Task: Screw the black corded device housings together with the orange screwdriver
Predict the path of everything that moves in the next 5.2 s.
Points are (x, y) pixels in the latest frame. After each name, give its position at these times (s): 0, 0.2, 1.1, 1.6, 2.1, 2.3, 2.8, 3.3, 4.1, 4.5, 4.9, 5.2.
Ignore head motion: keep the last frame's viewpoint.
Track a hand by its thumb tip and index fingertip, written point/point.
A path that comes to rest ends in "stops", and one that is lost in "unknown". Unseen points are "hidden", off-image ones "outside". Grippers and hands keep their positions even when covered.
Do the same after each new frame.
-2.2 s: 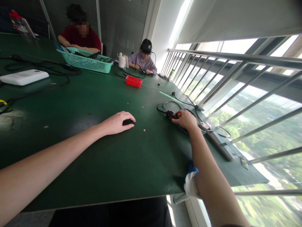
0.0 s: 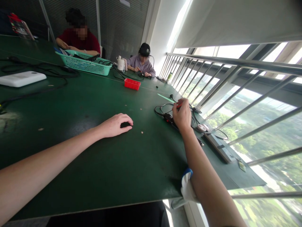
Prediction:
orange screwdriver: (178, 106) (177, 107) (176, 114) (144, 125) (160, 120) (174, 115) (175, 117) (164, 116) (180, 118) (178, 120) (170, 120) (154, 123)
black corded device: (172, 121) (172, 121) (172, 121) (172, 121) (172, 121) (172, 121) (172, 121) (172, 121) (174, 120) (173, 120) (164, 119) (143, 121)
black housing half shell: hidden hidden (170, 113) (135, 125) (153, 120) (159, 124) (159, 124) (157, 122) (173, 117) (172, 118) hidden hidden
left hand: (133, 128)/(133, 127) (132, 128)/(133, 127) (132, 128)/(133, 124) (133, 133)/(134, 119) (135, 135)/(141, 126) (134, 132)/(136, 129) (129, 130)/(132, 119) (132, 132)/(133, 115) (133, 127)/(135, 124) (133, 128)/(136, 126) (138, 128)/(142, 124) (132, 120)/(135, 114)
right hand: (177, 107)/(178, 101) (177, 107)/(177, 101) (166, 118)/(171, 117) (137, 129)/(139, 125) (152, 124)/(158, 117) (169, 115)/(171, 116) (172, 118)/(175, 119) (154, 118)/(159, 115) (173, 124)/(179, 119) (175, 122)/(177, 121) (166, 122)/(165, 117) (148, 124)/(145, 116)

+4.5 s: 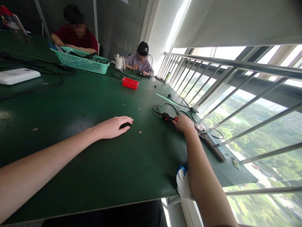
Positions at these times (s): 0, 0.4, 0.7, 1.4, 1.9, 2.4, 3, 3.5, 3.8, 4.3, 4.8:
orange screwdriver: (176, 119) (169, 120) (152, 122) (135, 132) (127, 135) (147, 120) (145, 123) (126, 133) (137, 122) (145, 119) (137, 129)
black corded device: (171, 119) (162, 118) (141, 120) (142, 123) (143, 124) (133, 122) (131, 122) (143, 122) (128, 121) (135, 124) (129, 122)
left hand: (131, 128)/(134, 125) (136, 128)/(140, 124) (131, 119)/(134, 114) (128, 125)/(134, 116) (129, 125)/(135, 117) (130, 127)/(135, 116) (131, 124)/(134, 115) (128, 123)/(133, 117) (130, 126)/(133, 116) (131, 128)/(134, 118) (131, 128)/(134, 118)
right hand: (173, 122)/(175, 120) (165, 121)/(163, 117) (146, 123)/(143, 116) (127, 134)/(127, 131) (126, 133)/(127, 133) (142, 120)/(138, 117) (139, 123)/(138, 122) (121, 132)/(120, 131) (134, 122)/(131, 118) (140, 119)/(139, 119) (130, 132)/(132, 130)

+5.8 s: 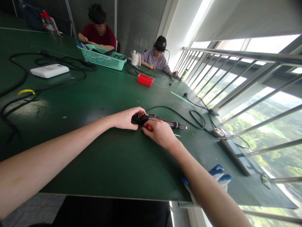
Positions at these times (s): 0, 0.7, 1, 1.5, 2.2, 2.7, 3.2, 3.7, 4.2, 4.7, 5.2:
orange screwdriver: (150, 127) (155, 120) (170, 111) (164, 114) (162, 115) (163, 114) (166, 113) (170, 115) (180, 110) (173, 111) (162, 115)
black corded device: (151, 119) (147, 121) (155, 121) (152, 121) (149, 121) (150, 121) (151, 120) (154, 121) (158, 121) (156, 121) (150, 121)
left hand: (137, 127)/(147, 115) (147, 115)/(147, 114) (142, 116)/(142, 116) (141, 121)/(141, 118) stops
right hand: (143, 129)/(145, 128) (150, 117)/(149, 116) (165, 113)/(165, 107) (156, 116)/(162, 110) (155, 114)/(160, 113) (157, 114)/(161, 111) (161, 116)/(169, 108) (165, 114)/(169, 110) (170, 109)/(179, 105) (166, 113)/(175, 106) (154, 116)/(161, 110)

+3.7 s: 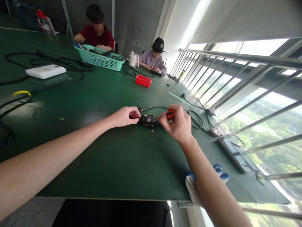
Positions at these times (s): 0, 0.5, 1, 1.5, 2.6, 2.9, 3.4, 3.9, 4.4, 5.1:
orange screwdriver: (169, 115) (178, 110) (171, 111) (161, 115) (171, 114) (172, 115) (176, 112) (174, 112) (173, 110) (159, 116)
right hand: (164, 115)/(168, 110) (168, 110)/(177, 105) (165, 113)/(173, 106) (153, 116)/(160, 111) (165, 115)/(171, 110) (166, 115)/(170, 112) (169, 111)/(174, 106) (168, 110)/(173, 106) (165, 111)/(172, 103) (153, 118)/(159, 112)

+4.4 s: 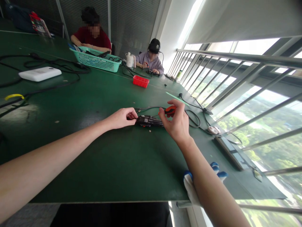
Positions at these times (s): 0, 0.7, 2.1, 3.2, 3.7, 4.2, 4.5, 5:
orange screwdriver: (169, 110) (156, 117) (164, 113) (165, 117) (155, 116) (164, 116) (167, 114) (167, 113)
black corded device: (153, 122) (145, 123) (148, 122) (150, 122) (144, 123) (149, 122) stops
right hand: (162, 112)/(168, 103) (150, 119)/(155, 113) (159, 116)/(161, 109) (158, 117)/(162, 113) (149, 119)/(152, 112) (160, 116)/(163, 111) (163, 115)/(166, 112) (160, 114)/(164, 107)

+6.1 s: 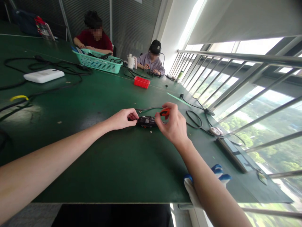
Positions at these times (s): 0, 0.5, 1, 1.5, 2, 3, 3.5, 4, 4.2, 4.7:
orange screwdriver: (164, 113) (158, 117) (156, 117) (167, 116) (167, 115) (173, 111) (161, 118) (190, 119) (190, 118) hidden
black corded device: (150, 122) (147, 123) (144, 123) (152, 122) (152, 123) (154, 123) (155, 120) (185, 120) stops
left hand: (138, 123)/(138, 120) (137, 123)/(137, 120) (138, 123)/(137, 120) (138, 123)/(137, 120) (138, 123)/(137, 120) (138, 123)/(137, 120) (141, 124)/(146, 116) (140, 125)/(144, 118) stops
right hand: (160, 115)/(164, 108) (151, 118)/(156, 113) (151, 120)/(154, 113) (163, 115)/(164, 115) (162, 115)/(164, 110) (171, 110)/(174, 106) (157, 126)/(157, 117) (184, 124)/(188, 120) (184, 124)/(188, 120) (185, 122)/(187, 118)

